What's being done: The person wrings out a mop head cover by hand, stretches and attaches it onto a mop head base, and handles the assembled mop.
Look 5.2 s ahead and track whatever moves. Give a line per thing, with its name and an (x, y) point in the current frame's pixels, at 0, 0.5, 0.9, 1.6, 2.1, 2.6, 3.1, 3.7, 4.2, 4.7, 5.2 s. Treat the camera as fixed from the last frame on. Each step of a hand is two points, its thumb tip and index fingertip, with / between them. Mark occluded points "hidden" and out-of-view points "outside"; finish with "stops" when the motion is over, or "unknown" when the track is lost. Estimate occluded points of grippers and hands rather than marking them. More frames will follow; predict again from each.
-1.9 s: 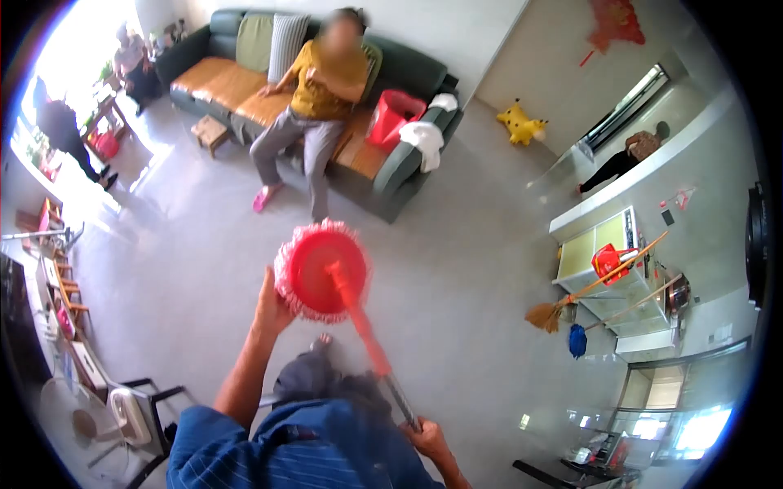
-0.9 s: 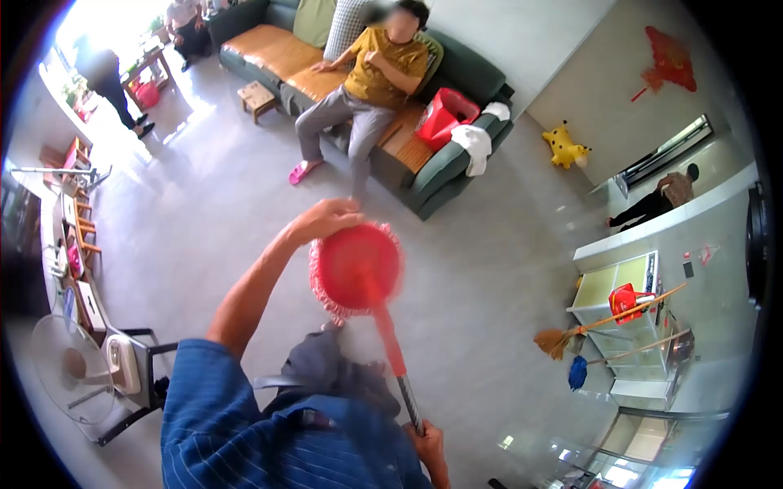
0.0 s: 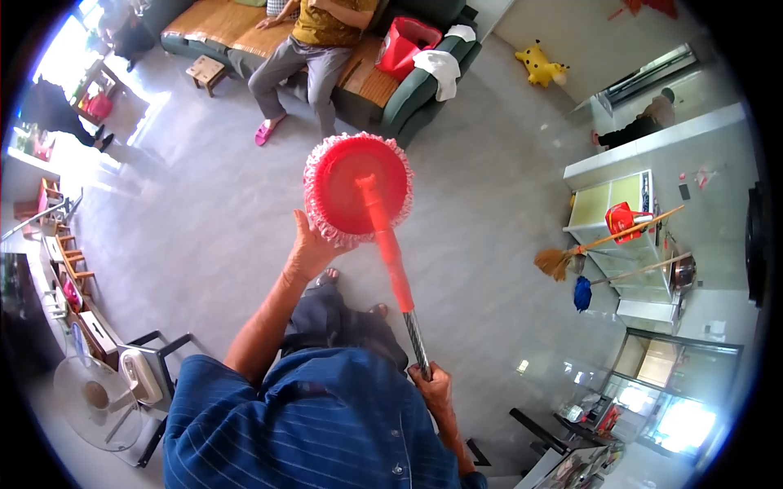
red spin mop with pink fringed head: (380, 226) (395, 217) (400, 218) (386, 212) (347, 180) (346, 174) (393, 213) (401, 221) (395, 238) (405, 245) (426, 246)
left hand: (304, 214)/(340, 200) (323, 168)/(339, 170) (303, 170)/(332, 173) (290, 200)/(300, 201) (397, 278)/(402, 284) (378, 220)/(384, 225) (398, 224)/(398, 217) (357, 216)/(367, 204) (410, 211)/(437, 186) (402, 137)/(404, 116) (465, 270)/(496, 240)
right hand: (411, 369)/(417, 375) (410, 370)/(414, 373) (413, 372)/(415, 376) (412, 365)/(414, 361) (400, 337)/(407, 333) (415, 341)/(422, 342) (394, 342)/(395, 341) (396, 336)/(396, 336) (384, 357)/(390, 368) (387, 370)/(391, 375) (408, 367)/(413, 373)

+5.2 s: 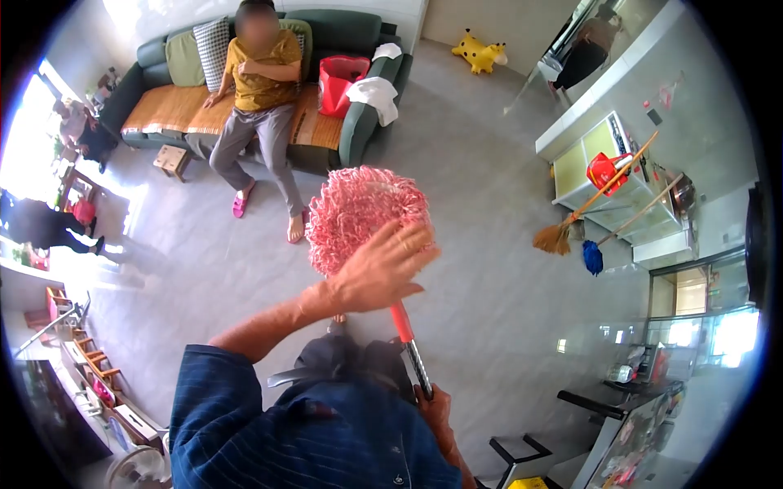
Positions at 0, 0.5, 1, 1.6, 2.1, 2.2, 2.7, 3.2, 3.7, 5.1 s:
red spin mop with pink fringed head: (388, 275) (403, 283) (416, 267) (489, 267) (558, 232) (564, 227) (582, 236) (609, 243) (616, 249) (671, 229)
left hand: (417, 290)/(437, 252) (404, 186)/(405, 179) (456, 321)/(473, 296) (611, 266)/(636, 212) (554, 285)/(549, 284) (564, 281)/(556, 281) (593, 228)/(605, 217) (620, 210)/(622, 201) (613, 195)/(610, 204) (674, 257)/(670, 265)
right hand: (414, 390)/(422, 394) (430, 388)/(437, 392) (440, 381)/(443, 384) (467, 375)/(465, 378) (516, 351)/(509, 355) (534, 330)/(526, 335) (542, 317)/(538, 327) (583, 317)/(575, 325) (600, 316)/(596, 322) (658, 287)/(654, 289)

